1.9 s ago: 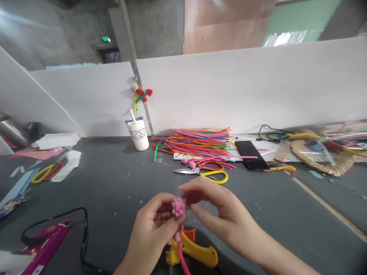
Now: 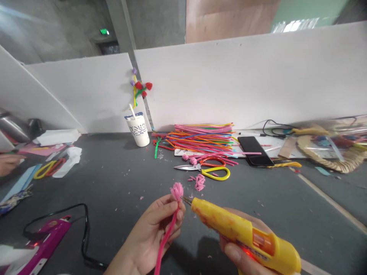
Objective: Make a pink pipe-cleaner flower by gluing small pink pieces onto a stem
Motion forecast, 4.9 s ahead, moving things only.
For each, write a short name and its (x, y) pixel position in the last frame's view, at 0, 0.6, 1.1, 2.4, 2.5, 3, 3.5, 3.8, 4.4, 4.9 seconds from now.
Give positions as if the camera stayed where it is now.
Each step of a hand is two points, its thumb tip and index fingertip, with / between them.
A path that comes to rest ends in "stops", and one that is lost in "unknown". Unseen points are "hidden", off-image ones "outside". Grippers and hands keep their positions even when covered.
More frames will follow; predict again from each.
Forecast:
pink pipe-cleaner flower with stem: (177, 201) (181, 204) (205, 226) (197, 218) (199, 220) (200, 223) stops
yellow hot glue gun: (244, 237) (254, 229) (244, 221) (210, 237) stops
left hand: (182, 201)/(179, 209) (188, 206)/(185, 214) (210, 226)/(207, 233) (202, 216)/(198, 226) (204, 217)/(199, 228) (207, 221)/(201, 231) (208, 223)/(201, 232) (207, 223)/(201, 233) (207, 224)/(201, 231) (208, 222)/(200, 229)
right hand: (224, 248)/(215, 215) (218, 233)/(215, 221) (212, 228)/(214, 218) (214, 219)/(206, 213) (214, 221)/(205, 216) (213, 219)/(208, 221) stops

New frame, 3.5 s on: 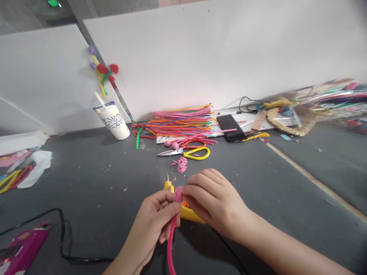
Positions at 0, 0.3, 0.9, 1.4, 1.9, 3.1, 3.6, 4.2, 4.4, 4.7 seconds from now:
pink pipe-cleaner flower with stem: (177, 202) (177, 201) (177, 201) (178, 200) (177, 201) (178, 200) (175, 202) (176, 202) (175, 203) (173, 213)
left hand: (184, 199)/(179, 209) (183, 200)/(179, 210) (183, 201)/(179, 208) (184, 199)/(179, 207) (182, 198)/(178, 208) (179, 197)/(181, 202) (182, 203)/(180, 207) (184, 205)/(181, 208) (182, 205)/(182, 208) (175, 217)/(180, 215)
right hand: (187, 193)/(184, 199) (187, 192)/(184, 199) (188, 194)/(185, 200) (186, 194)/(183, 199) (186, 198)/(183, 199) (186, 187)/(183, 180) (185, 194)/(179, 200) (186, 194)/(182, 203) (185, 194)/(184, 200) (186, 211)/(181, 210)

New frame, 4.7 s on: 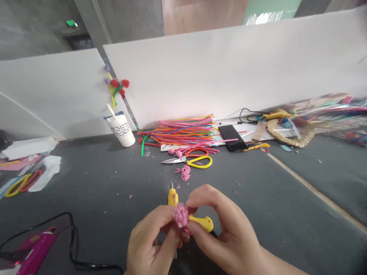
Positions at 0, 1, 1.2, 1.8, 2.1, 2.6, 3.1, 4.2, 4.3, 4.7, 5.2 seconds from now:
pink pipe-cleaner flower with stem: (181, 218) (177, 215) (175, 215) (176, 215) (174, 219) (178, 212) (177, 218) (156, 191) (154, 189) (150, 184) (156, 185)
yellow hot glue gun: (187, 218) (187, 218) (187, 218) (187, 218) (187, 218) (187, 218) (187, 218) (174, 216) (174, 216) (207, 189) (198, 208)
left hand: (183, 221)/(187, 220) (174, 216)/(179, 207) (171, 220)/(177, 210) (177, 223)/(179, 206) (173, 218)/(178, 208) (177, 211)/(183, 209) (179, 219)/(185, 207) (159, 187)/(165, 197) (158, 184)/(164, 195) (153, 179)/(159, 185) (161, 183)/(161, 194)
right hand: (193, 216)/(189, 214) (188, 220)/(173, 216) (185, 218)/(169, 216) (185, 218)/(171, 211) (176, 220)/(173, 213) (184, 208)/(174, 204) (183, 211)/(180, 211) (190, 224)/(180, 217) (191, 224)/(180, 218) (190, 196)/(192, 201) (184, 207)/(197, 224)

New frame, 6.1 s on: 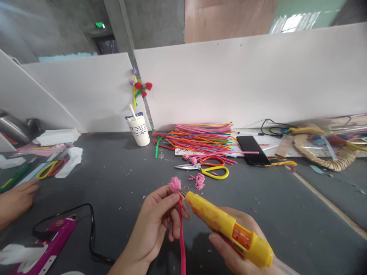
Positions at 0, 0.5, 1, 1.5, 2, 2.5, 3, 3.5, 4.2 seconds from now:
pink pipe-cleaner flower with stem: (178, 194) (177, 194) (164, 186) (173, 193) (175, 193) (183, 198) (185, 201) (185, 201) (182, 203)
yellow hot glue gun: (228, 230) (227, 230) (210, 213) (189, 239) stops
small pink pipe-cleaner piece: hidden hidden hidden hidden hidden (190, 187) (187, 192) (187, 192) (187, 196)
left hand: (182, 193)/(183, 203) (182, 192)/(183, 202) (168, 182)/(169, 193) (178, 190)/(178, 200) (180, 188)/(181, 197) (186, 195)/(189, 205) (188, 197)/(189, 210) (188, 199)/(190, 209) (189, 201)/(189, 214)
right hand: (208, 226)/(222, 244) (208, 223)/(214, 246) (201, 219)/(209, 227) (193, 207)/(193, 203) (183, 180)/(184, 173) (192, 182)/(193, 186) (192, 190)/(188, 194) (190, 188)/(191, 195) (194, 200)/(188, 201)

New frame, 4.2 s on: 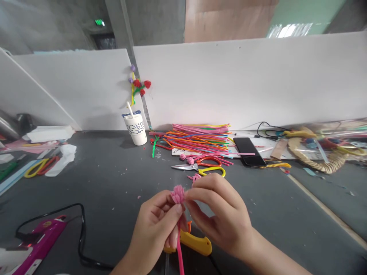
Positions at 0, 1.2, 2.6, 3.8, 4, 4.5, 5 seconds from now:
pink pipe-cleaner flower with stem: (178, 202) (178, 205) (177, 204) (178, 214) (180, 210) stops
left hand: (185, 201)/(184, 215) (188, 203)/(185, 218) (185, 201)/(184, 215) (179, 214)/(181, 234) (186, 207)/(184, 227) (189, 205)/(186, 225) (188, 205)/(186, 225)
right hand: (191, 200)/(185, 200) (189, 203)/(182, 206) (188, 204)/(180, 206) (194, 213)/(186, 220) (193, 207)/(184, 213) (192, 205)/(186, 213) (193, 205)/(184, 211)

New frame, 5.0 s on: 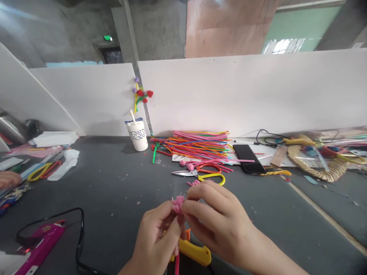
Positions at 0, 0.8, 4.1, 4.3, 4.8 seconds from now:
pink pipe-cleaner flower with stem: (178, 212) (179, 213) (178, 199) stops
yellow hot glue gun: (185, 248) (185, 248) (231, 239) stops
left hand: (187, 210)/(185, 231) (185, 211)/(181, 234) (184, 200)/(183, 209) stops
right hand: (191, 210)/(183, 215) (188, 212)/(181, 217) (208, 239)/(213, 256) (209, 239)/(214, 257) (212, 239)/(211, 252)

